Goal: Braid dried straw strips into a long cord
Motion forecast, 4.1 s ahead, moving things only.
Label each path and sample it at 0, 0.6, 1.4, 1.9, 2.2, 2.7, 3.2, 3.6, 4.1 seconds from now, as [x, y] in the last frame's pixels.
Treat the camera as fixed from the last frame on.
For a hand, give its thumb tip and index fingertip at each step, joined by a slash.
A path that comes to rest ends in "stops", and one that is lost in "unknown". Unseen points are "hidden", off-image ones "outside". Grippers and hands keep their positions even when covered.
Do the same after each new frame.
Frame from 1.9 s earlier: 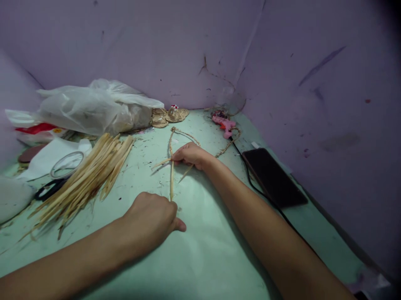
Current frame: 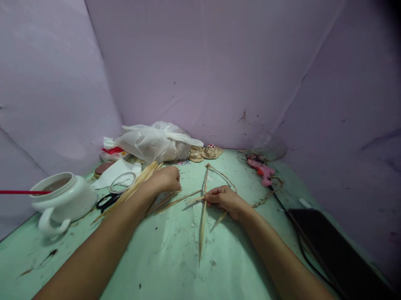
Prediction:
dried straw strip: [166, 201] [178, 212] [204, 235] [219, 238] [201, 239] [210, 241] [226, 237] [226, 237] [235, 239]
left hand: [178, 190]/[176, 190] [194, 196]/[195, 197] [203, 197]/[203, 200] [210, 197]/[203, 202] [203, 198]/[201, 202] [210, 197]/[203, 201] [210, 194]/[208, 199] [213, 193]/[207, 202] [210, 201]/[203, 204]

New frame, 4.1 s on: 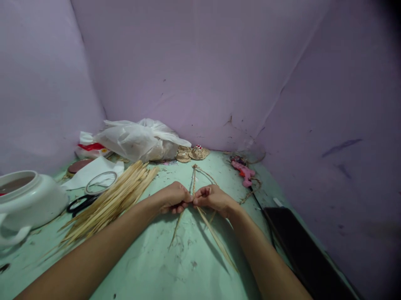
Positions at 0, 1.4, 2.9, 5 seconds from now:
dried straw strip: [216, 238] hidden hidden [182, 238]
right hand: [193, 204]/[193, 202] [182, 213]/[179, 215] unknown

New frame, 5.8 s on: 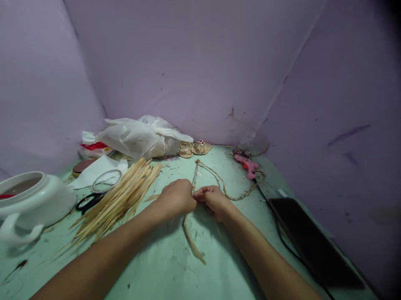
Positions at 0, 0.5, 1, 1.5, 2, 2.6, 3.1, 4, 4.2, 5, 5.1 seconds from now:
dried straw strip: [189, 236] [189, 236] [186, 230] [183, 230] [182, 229] [178, 227] hidden hidden hidden hidden hidden
left hand: [193, 202]/[190, 202] [198, 195]/[193, 200] [195, 198]/[194, 203] [194, 198]/[193, 200] [192, 199]/[194, 201] [190, 202]/[188, 207] [199, 210]/[199, 211] [197, 203]/[195, 205] [195, 204]/[195, 203] [186, 200]/[184, 204] [181, 191]/[181, 195]
right hand: [196, 198]/[195, 199] [197, 197]/[198, 197] [195, 197]/[196, 200] [201, 204]/[200, 203] [201, 188]/[201, 193] [196, 199]/[199, 203] unknown

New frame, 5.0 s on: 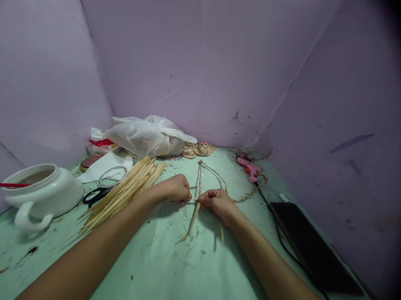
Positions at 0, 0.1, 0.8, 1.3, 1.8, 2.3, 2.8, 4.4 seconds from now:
left hand: [189, 198]/[187, 202] [184, 190]/[184, 193] [200, 199]/[200, 205] [198, 204]/[195, 207] [197, 187]/[196, 184] [197, 203]/[196, 206] [198, 203]/[198, 204] [204, 206]/[203, 206]
right hand: [198, 200]/[200, 203] [198, 199]/[199, 203] [197, 199]/[200, 203] [199, 201]/[200, 201] [199, 197]/[202, 200] [201, 202]/[198, 203] [199, 208]/[199, 210] [200, 204]/[201, 204]

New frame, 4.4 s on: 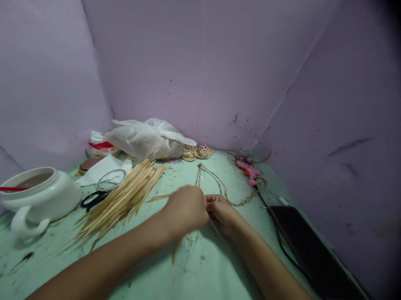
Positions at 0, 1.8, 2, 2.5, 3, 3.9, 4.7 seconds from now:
dried straw strip: [165, 197] [165, 197] [165, 197] [165, 197] [165, 197] [165, 197] [176, 219]
left hand: [202, 210]/[202, 210] [197, 208]/[199, 211] [198, 210]/[200, 214] [193, 210]/[190, 215] [184, 209]/[184, 212] [182, 201]/[184, 203] [184, 198]/[186, 199]
right hand: [199, 208]/[200, 209] [207, 199]/[205, 205] [197, 205]/[199, 213] stops

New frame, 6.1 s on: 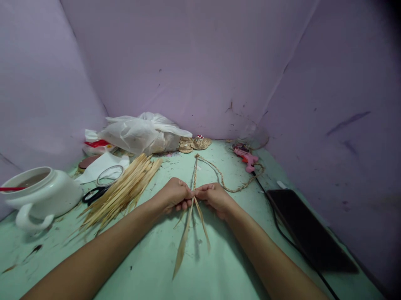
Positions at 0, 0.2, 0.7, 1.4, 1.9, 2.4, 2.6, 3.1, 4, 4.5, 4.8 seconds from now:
dried straw strip: [184, 239] [185, 239] [204, 242] [224, 229] [228, 232] [230, 233] [230, 234] [232, 236] [217, 236] stops
left hand: [197, 194]/[191, 199] [198, 194]/[191, 193] [198, 195]/[193, 198] [194, 199]/[193, 198] [193, 200]/[188, 199] [191, 198]/[192, 198] [193, 197]/[193, 196] [193, 197]/[192, 200] [186, 200]/[184, 203] [153, 167]/[154, 168] [150, 172]/[150, 172]
right hand: [193, 195]/[193, 197] [194, 194]/[193, 196] [194, 195]/[194, 197] [197, 197]/[196, 200] [198, 197]/[196, 199] [194, 208]/[192, 209] [194, 210]/[191, 212] [194, 196]/[195, 202] [192, 197]/[194, 203] stops

